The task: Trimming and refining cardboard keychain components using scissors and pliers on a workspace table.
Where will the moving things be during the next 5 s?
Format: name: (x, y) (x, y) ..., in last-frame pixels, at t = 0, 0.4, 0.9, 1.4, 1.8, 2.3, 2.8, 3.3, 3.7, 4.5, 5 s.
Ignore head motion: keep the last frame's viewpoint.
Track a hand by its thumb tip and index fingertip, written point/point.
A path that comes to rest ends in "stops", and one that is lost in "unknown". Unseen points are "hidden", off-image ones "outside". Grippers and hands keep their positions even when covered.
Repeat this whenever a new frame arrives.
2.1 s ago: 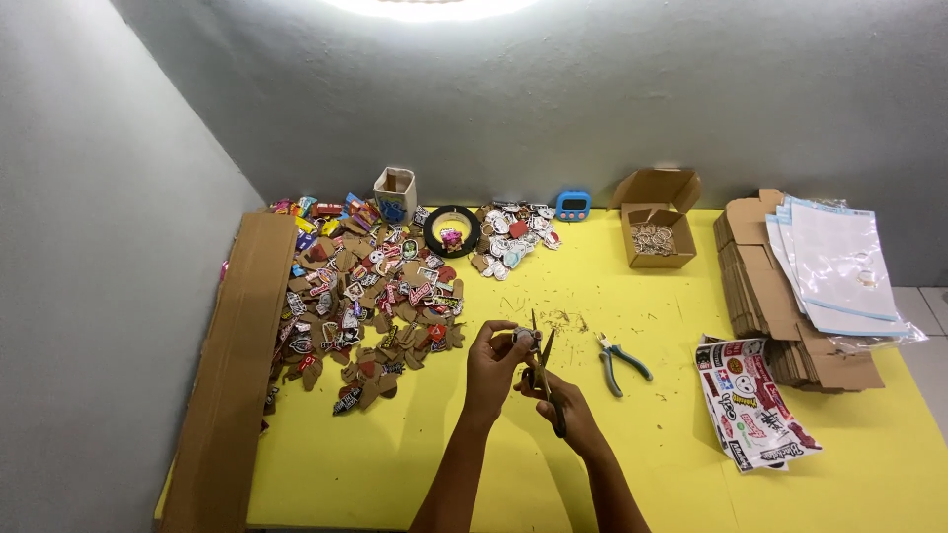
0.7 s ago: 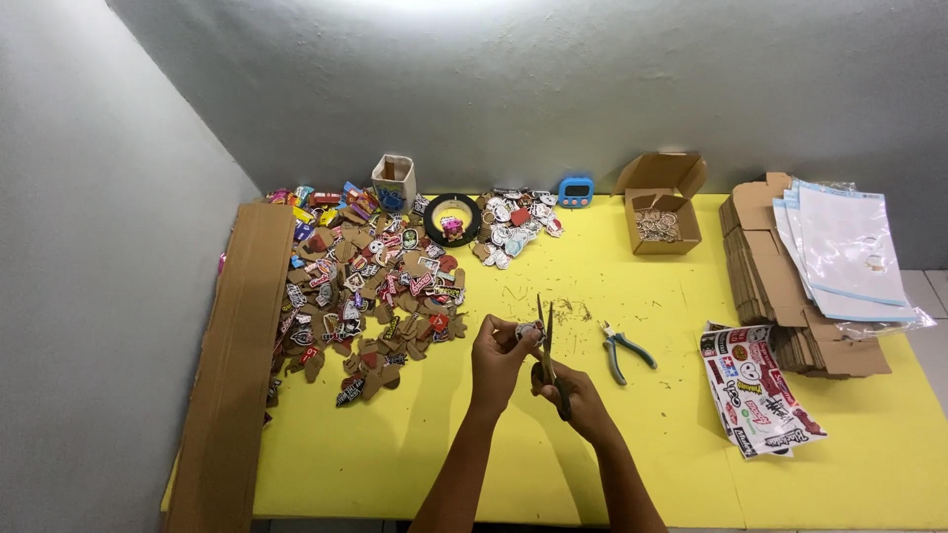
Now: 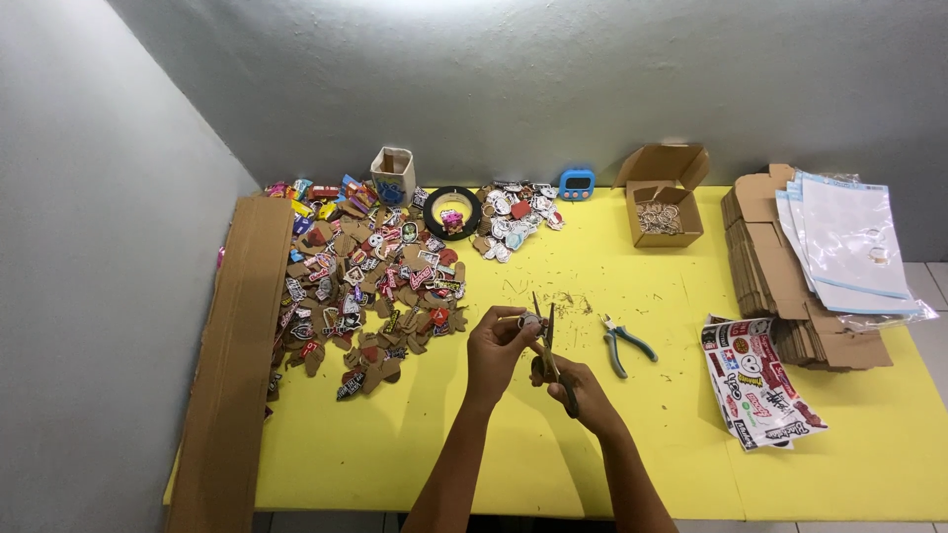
right hand: (549, 384)/(524, 345) (540, 382)/(526, 352) (541, 385)/(531, 348) (537, 376)/(523, 354) (535, 375)/(523, 359) (552, 380)/(532, 362) (543, 376)/(528, 362) (539, 369)/(525, 358) (539, 368)/(527, 350) (551, 375)/(541, 377) (552, 374)/(542, 376)

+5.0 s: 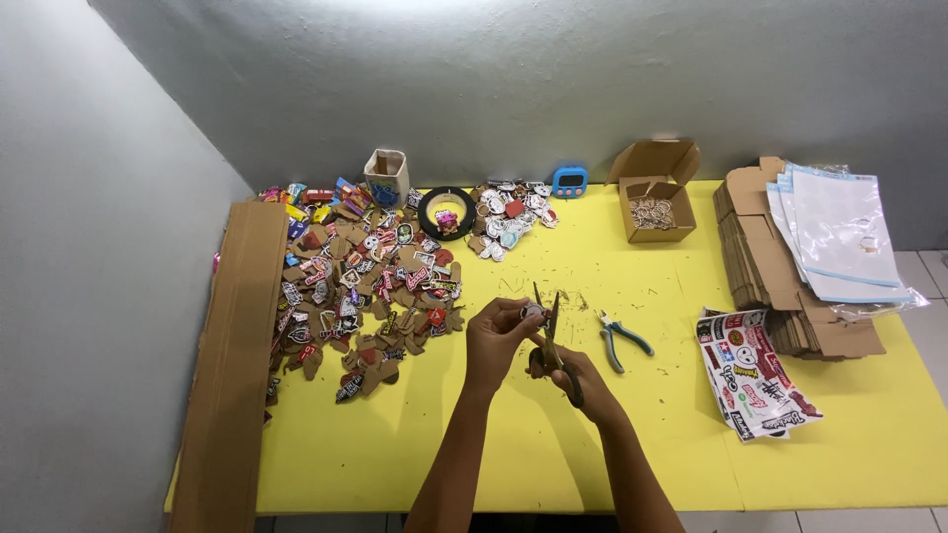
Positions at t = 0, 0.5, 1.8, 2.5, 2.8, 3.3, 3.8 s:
right hand: (545, 369)/(536, 372) (549, 372)/(528, 350) (557, 373)/(529, 352) (545, 371)/(530, 369) (543, 367)/(526, 360) (540, 362)/(526, 337) (541, 360)/(526, 356)

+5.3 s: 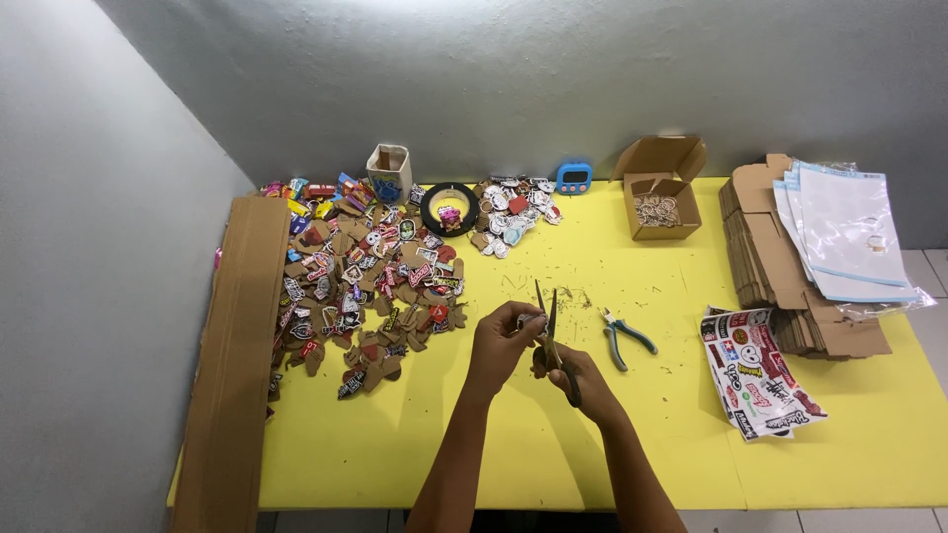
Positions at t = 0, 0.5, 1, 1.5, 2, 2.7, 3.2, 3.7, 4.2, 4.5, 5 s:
left hand: (540, 322)/(540, 312) (543, 324)/(536, 313) (543, 325)/(535, 314) (542, 323)/(534, 314) (540, 320)/(519, 309) (542, 321)/(525, 311) (544, 321)/(527, 313) (543, 318)/(525, 312) (542, 316)/(524, 314) (542, 315)/(525, 312) (533, 315)/(522, 294)
right hand: (540, 368)/(540, 375) (545, 365)/(539, 372) (540, 365)/(539, 376) (542, 367)/(530, 350) (543, 371)/(529, 355) (546, 368)/(527, 355) (544, 368)/(532, 365) (544, 366)/(527, 352) stops

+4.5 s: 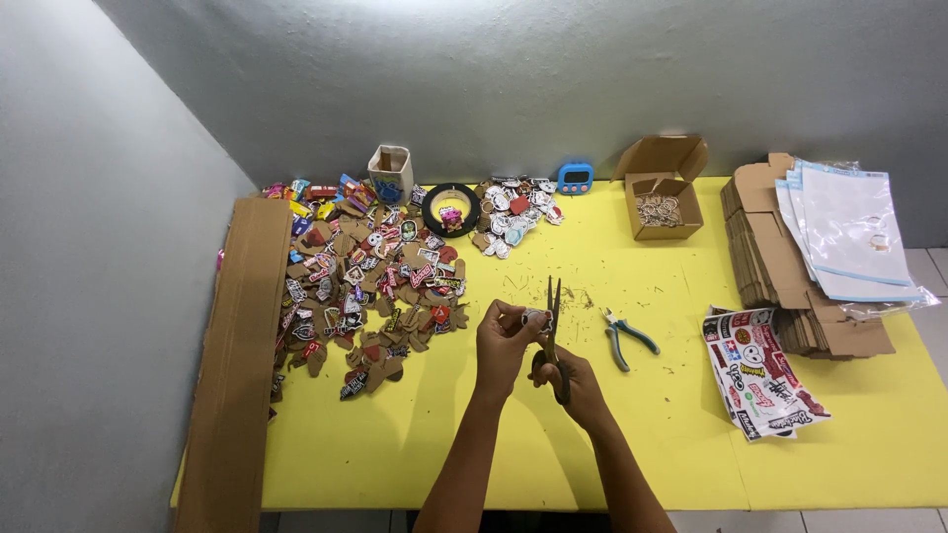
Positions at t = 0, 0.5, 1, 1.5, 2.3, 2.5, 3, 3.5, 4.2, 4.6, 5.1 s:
left hand: (544, 316)/(527, 313) (534, 316)/(523, 295) (536, 318)/(522, 304) (543, 322)/(535, 303) (542, 320)/(534, 305) (542, 318)/(534, 303) (544, 318)/(537, 302) (546, 313)/(535, 290) (538, 307)/(533, 300) stops
right hand: (541, 363)/(527, 343) (538, 373)/(527, 347) (545, 380)/(524, 349) (545, 375)/(525, 347) (543, 374)/(524, 356) (541, 376)/(525, 347) (541, 370)/(525, 343) (540, 363)/(525, 338) (539, 358)/(522, 344) (543, 360)/(530, 361) (543, 360)/(542, 370)

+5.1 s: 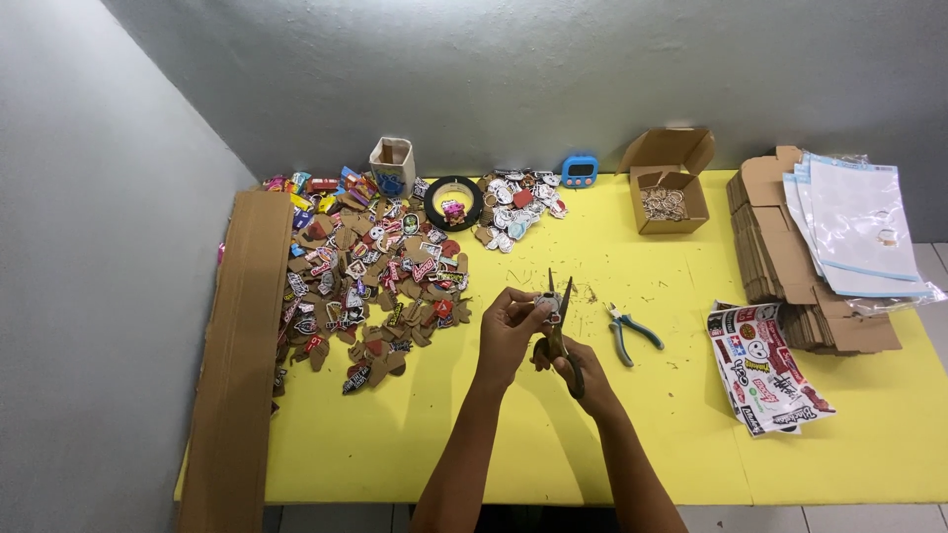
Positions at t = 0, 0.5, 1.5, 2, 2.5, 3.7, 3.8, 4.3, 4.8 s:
right hand: (545, 356)/(545, 366) (549, 355)/(544, 362) (546, 353)/(547, 366) (548, 353)/(544, 360) (551, 358)/(535, 344) (543, 356)/(542, 359) stops

